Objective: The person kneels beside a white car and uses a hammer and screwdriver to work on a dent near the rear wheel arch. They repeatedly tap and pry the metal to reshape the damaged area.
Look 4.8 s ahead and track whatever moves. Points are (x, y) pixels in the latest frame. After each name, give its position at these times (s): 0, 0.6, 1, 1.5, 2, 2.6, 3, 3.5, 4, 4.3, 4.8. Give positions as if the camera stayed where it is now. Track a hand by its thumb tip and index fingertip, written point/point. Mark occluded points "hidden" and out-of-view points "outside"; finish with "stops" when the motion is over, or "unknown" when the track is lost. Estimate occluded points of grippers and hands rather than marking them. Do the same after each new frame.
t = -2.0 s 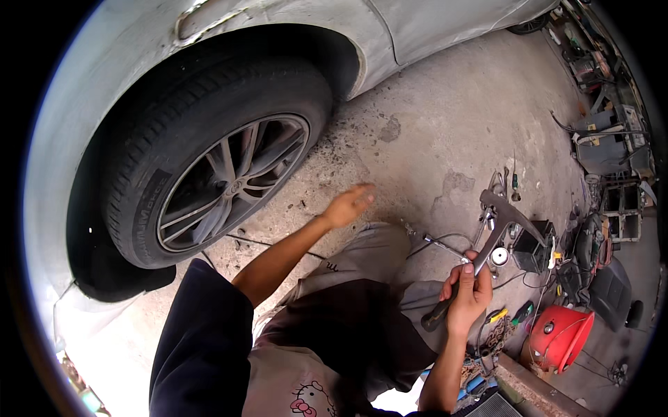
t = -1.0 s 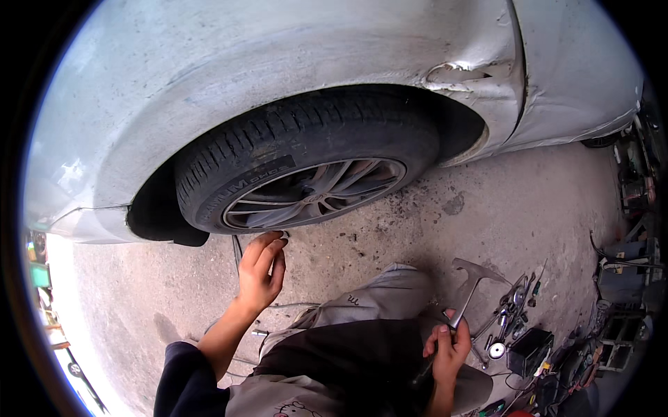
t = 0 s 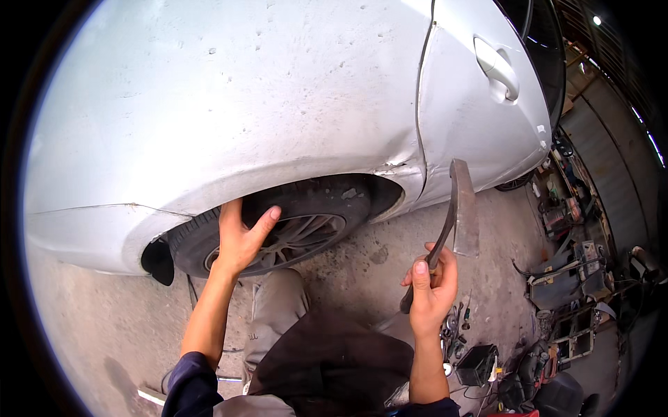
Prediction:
steel pick hammer with black and yellow grip: (443, 240) (424, 230) (484, 268) (434, 231) (435, 249) (517, 295) (446, 272) (439, 296) (418, 325) (408, 339) (395, 349)
left hand: (277, 212)/(252, 174) (230, 207)/(264, 171) (231, 207)/(266, 173) (232, 200)/(272, 166) (239, 208)/(271, 170) (218, 212)/(252, 168) (263, 207)/(281, 163) (378, 200)/(371, 146) (440, 192)/(425, 145) (442, 192)/(443, 164) (427, 204)/(424, 177)
right hand: (414, 262)/(416, 254) (415, 260)/(426, 248) (440, 263)/(444, 266) (423, 248)/(430, 254) (430, 268)/(436, 273) (481, 284)/(469, 281) (437, 282)/(434, 287) (441, 287)/(434, 298) (416, 319)/(411, 327) (406, 336)/(401, 344) (392, 345)/(389, 352)

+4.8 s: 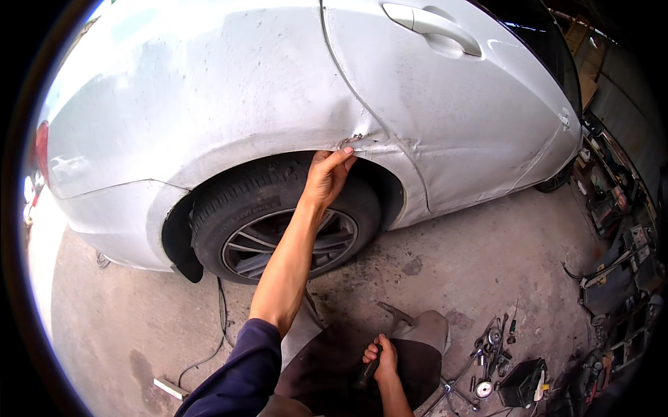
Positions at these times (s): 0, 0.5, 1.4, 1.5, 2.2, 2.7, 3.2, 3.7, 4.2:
steel pick hammer with black and yellow grip: (385, 339) (360, 279) (233, 217) (223, 213) (243, 188) (247, 182) (255, 178) (230, 178) (255, 180)
left hand: (348, 148)/(352, 131) (332, 166)/(337, 148) (229, 219)/(246, 223) (220, 215)/(237, 214) (241, 187)/(255, 199) (242, 180)/(261, 191) (250, 181)/(267, 190) (221, 175)/(240, 180) (262, 181)/(279, 193)
right hand: (382, 334)/(378, 342) (341, 306)/(343, 310) (235, 224)/(232, 232) (226, 220)/(222, 228) (236, 199)/(235, 202) (236, 190)/(233, 198) (248, 187)/(246, 194) (226, 184)/(226, 189) (255, 189)/(255, 193)

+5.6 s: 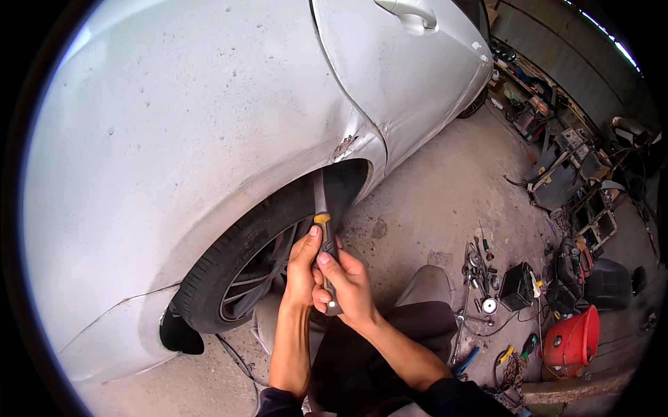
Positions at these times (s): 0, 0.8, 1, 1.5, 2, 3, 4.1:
steel pick hammer with black and yellow grip: (322, 217) (295, 217) (339, 202) (348, 202) (418, 254) (514, 255) hidden
white rear car door with maroon inner panel: (402, 68) (402, 68) (402, 68) (402, 68) (402, 68) (452, 66) (605, 82)
left hand: (308, 226)/(329, 241) (296, 227)/(324, 235) (324, 208)/(342, 233) (340, 211)/(357, 230) (455, 193)/(438, 195) (519, 21)/(502, 15) unknown
right hand: (323, 256)/(314, 259) (317, 253)/(318, 261) (322, 242)/(324, 247) (336, 249)/(338, 244) (428, 288)/(423, 291) (519, 272)/(515, 274) unknown

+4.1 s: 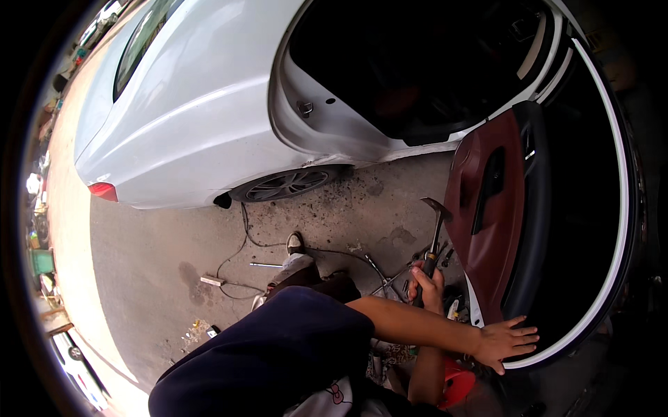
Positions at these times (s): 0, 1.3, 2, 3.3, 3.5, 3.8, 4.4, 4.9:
steel pick hammer with black and yellow grip: (431, 255) (402, 169) (393, 159) (355, 149) (366, 145) (387, 146) (398, 144) (390, 147)
white rear car door with maroon inner panel: (517, 219) (479, 187) stops
left hand: (497, 376)/(533, 347) (346, 160)/(354, 151) (286, 117)/(297, 104) (294, 107)/(299, 91) (299, 105)/(304, 88) (312, 105)/(317, 89) (317, 104)/(323, 88) (319, 105)/(325, 89)
right hand: (416, 270)/(416, 267) (401, 171)/(398, 175) (381, 155)/(375, 159) (354, 152)/(355, 159) (362, 148)/(362, 155) (384, 147)/(381, 157) (396, 147)/(392, 156) (391, 149)/(388, 158)

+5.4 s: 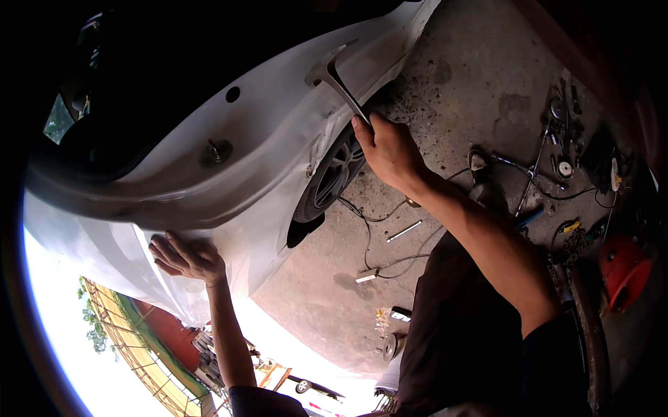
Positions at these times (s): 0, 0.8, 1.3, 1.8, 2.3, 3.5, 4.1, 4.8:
steel pick hammer with black and yellow grip: (358, 109) (363, 130) (370, 123) (542, 199) (555, 262) (452, 256) (343, 268) (369, 290)
left hand: (193, 242)/(165, 228) (195, 245)/(165, 232) (190, 247)/(159, 235) (323, 161)/(317, 131) (407, 111)/(405, 87) (321, 190)/(322, 182) (361, 248)/(365, 235) (380, 258)/(383, 253)
right hand: (356, 125)/(370, 136) (359, 131)/(379, 144) (370, 126)/(385, 139) (536, 196)/(537, 204) (552, 264)/(551, 275) (462, 252)/(466, 260) (376, 263)/(386, 263) (418, 288)/(425, 287)

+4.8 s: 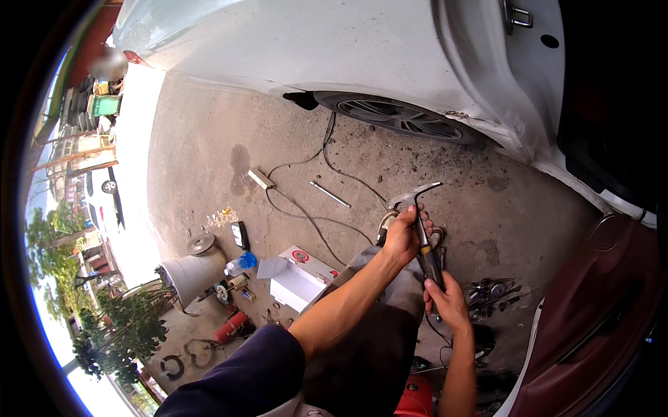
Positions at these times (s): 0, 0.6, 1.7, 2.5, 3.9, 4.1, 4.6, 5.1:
steel pick hammer with black and yellow grip: (423, 238) (420, 267) (494, 266) (503, 267) (468, 269) (468, 269) hidden hidden
long screwdriver with green and yellow handle: (516, 299) (516, 299) (516, 299) (516, 299) (506, 282) (471, 206) (450, 154) (434, 128)
left hand: (412, 205)/(422, 206) (412, 231)/(418, 236) (484, 265)/(481, 263) (494, 258)/(492, 253) (488, 231)/(491, 225) (473, 176)/(486, 180) (487, 121)/(493, 114) (489, 114)/(500, 109)
right hand: (427, 280)/(428, 284) (404, 293)/(409, 299) (480, 299)/(477, 299) (500, 299)/(499, 304) (491, 289)/(492, 284) (459, 243)/(463, 236) (436, 182)/(431, 186) (420, 145)/(416, 151)

